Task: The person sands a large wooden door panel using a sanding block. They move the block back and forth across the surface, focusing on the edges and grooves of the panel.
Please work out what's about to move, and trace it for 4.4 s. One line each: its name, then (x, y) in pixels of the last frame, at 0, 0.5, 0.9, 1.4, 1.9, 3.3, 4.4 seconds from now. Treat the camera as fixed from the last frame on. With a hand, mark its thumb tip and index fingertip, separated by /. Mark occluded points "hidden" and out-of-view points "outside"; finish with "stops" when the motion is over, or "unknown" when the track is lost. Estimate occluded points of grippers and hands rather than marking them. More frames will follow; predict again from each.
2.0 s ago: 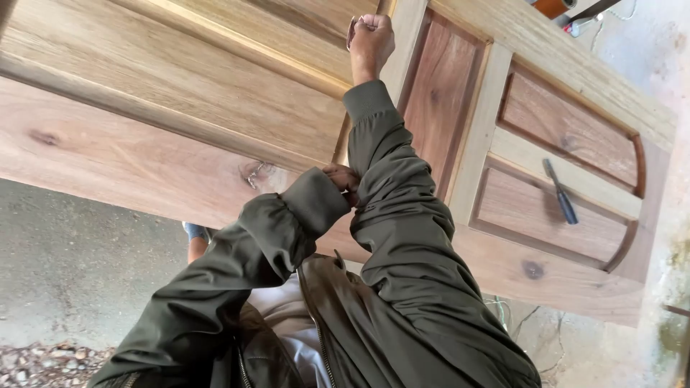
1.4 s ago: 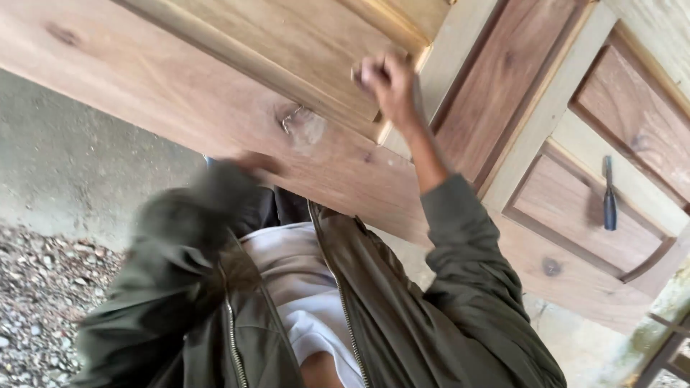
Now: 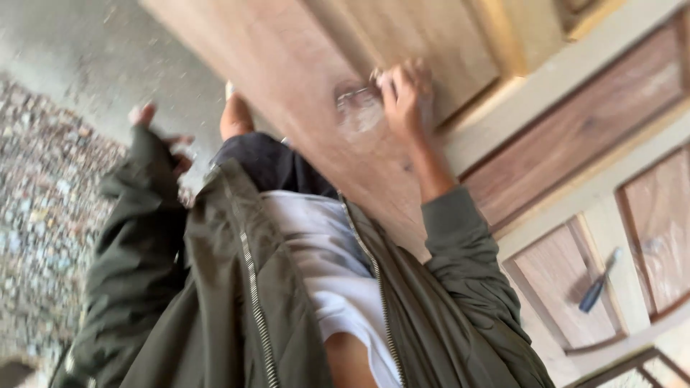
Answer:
folded piece of reddish sandpaper: (376, 78) (381, 82) (400, 99) outside outside outside outside
left hand: (129, 109)/(154, 104) (152, 128)/(150, 126) (144, 107)/(150, 109) (59, 59)/(83, 68) outside/(20, 31) (9, 4)/(28, 15) outside
right hand: (385, 77)/(391, 88) (386, 83)/(393, 87) (393, 93)/(397, 96) outside outside outside outside

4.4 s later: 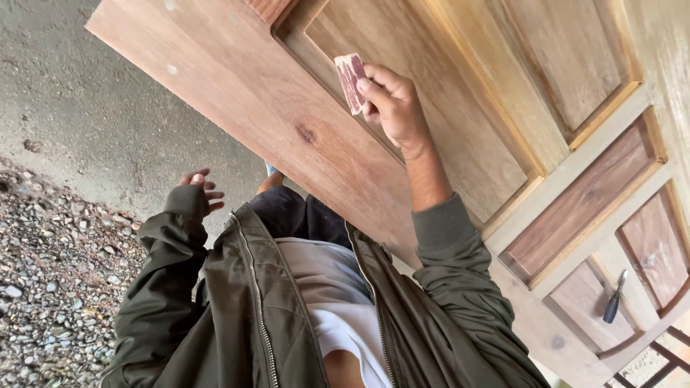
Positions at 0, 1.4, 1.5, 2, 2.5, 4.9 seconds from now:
folded piece of reddish sandpaper: (350, 82) (327, 147) (328, 151) (327, 149) (324, 159) (452, 246)
left hand: (200, 177)/(208, 172) (326, 139)/(323, 140) (325, 139)/(323, 141) (322, 151)/(319, 152) (317, 152)/(314, 154) unknown
right hand: (360, 84)/(351, 73) (325, 165)/(332, 129) (332, 157)/(330, 131) (352, 137)/(348, 128) (333, 154)/(336, 131) outside

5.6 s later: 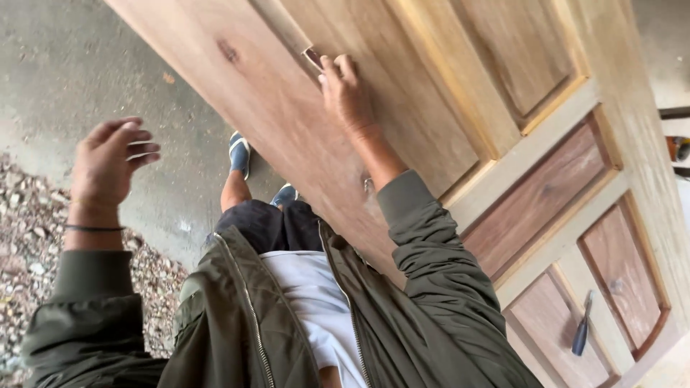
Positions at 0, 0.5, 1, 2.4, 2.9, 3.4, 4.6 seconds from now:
folded piece of reddish sandpaper: (315, 58) (335, 79) (285, 14) (368, 109) (370, 122) hidden outside
left hand: (133, 126)/(141, 122) (164, 165)/(172, 162) (157, 137)/(163, 137) (143, 124)/(161, 130) (159, 131)/(173, 137) (109, 135)/(129, 140) (14, 41)/(35, 49)
right hand: (322, 79)/(323, 59) (352, 100)/(345, 86) (318, 57)/(303, 32) (387, 138)/(378, 126) (392, 147)/(383, 133) unknown

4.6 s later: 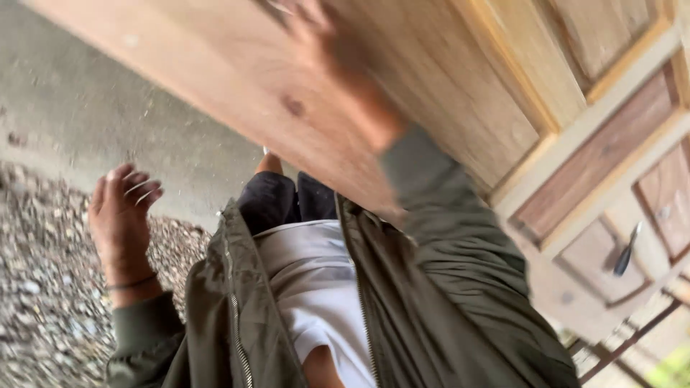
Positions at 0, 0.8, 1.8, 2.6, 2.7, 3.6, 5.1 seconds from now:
folded piece of reddish sandpaper: (282, 5) (390, 101) (485, 182) (471, 163) (459, 162) (486, 193) (509, 218)
left hand: (119, 171)/(133, 167) (203, 130)/(213, 129) (427, 113)/(428, 106) (471, 166)/(471, 162) (459, 165)/(459, 160) (488, 190)/(487, 193) (509, 215)/(510, 218)
right hand: (312, 39)/(293, 14) (412, 115)/(399, 107) (491, 189)/(491, 183) (463, 212)/(470, 208) (453, 230)/(459, 226) (416, 271)/(421, 267) (422, 279)/(427, 275)

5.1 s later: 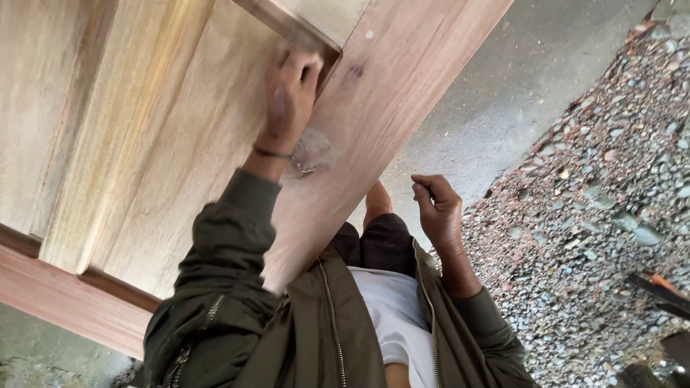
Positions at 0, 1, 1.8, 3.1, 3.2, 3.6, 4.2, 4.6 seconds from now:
folded piece of reddish sandpaper: (316, 61) hidden (325, 57) (276, 114) (266, 134) (281, 115) (315, 71) (233, 201)
left hand: (313, 58)/(312, 65) (303, 83)/(304, 92) (317, 61)/(321, 67) (281, 112)/(275, 116) (266, 130)/(262, 137) (279, 111)/(279, 116) (291, 75)/(304, 72) (235, 194)/(232, 203)
right hand: (417, 185)/(413, 177) (425, 179)/(420, 171) (421, 183)/(414, 176) (438, 178)/(432, 172) (441, 178)/(436, 172) (446, 184)/(441, 178) (427, 197)/(421, 191) (401, 210)/(395, 205)

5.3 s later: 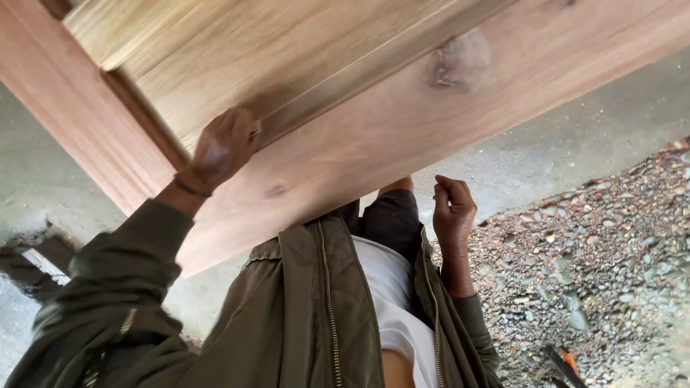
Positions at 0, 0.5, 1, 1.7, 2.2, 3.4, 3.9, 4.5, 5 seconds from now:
folded piece of reddish sandpaper: (256, 129) (369, 61) (294, 101) (210, 146) (319, 84) outside outside outside outside
left hand: (264, 126)/(255, 127) (352, 51)/(359, 62) unknown
right hand: (441, 185)/(438, 178) (439, 186)/(435, 179) (507, 173)/(505, 166) (428, 165)/(421, 165) (478, 138)/(472, 144) outside outside outside outside

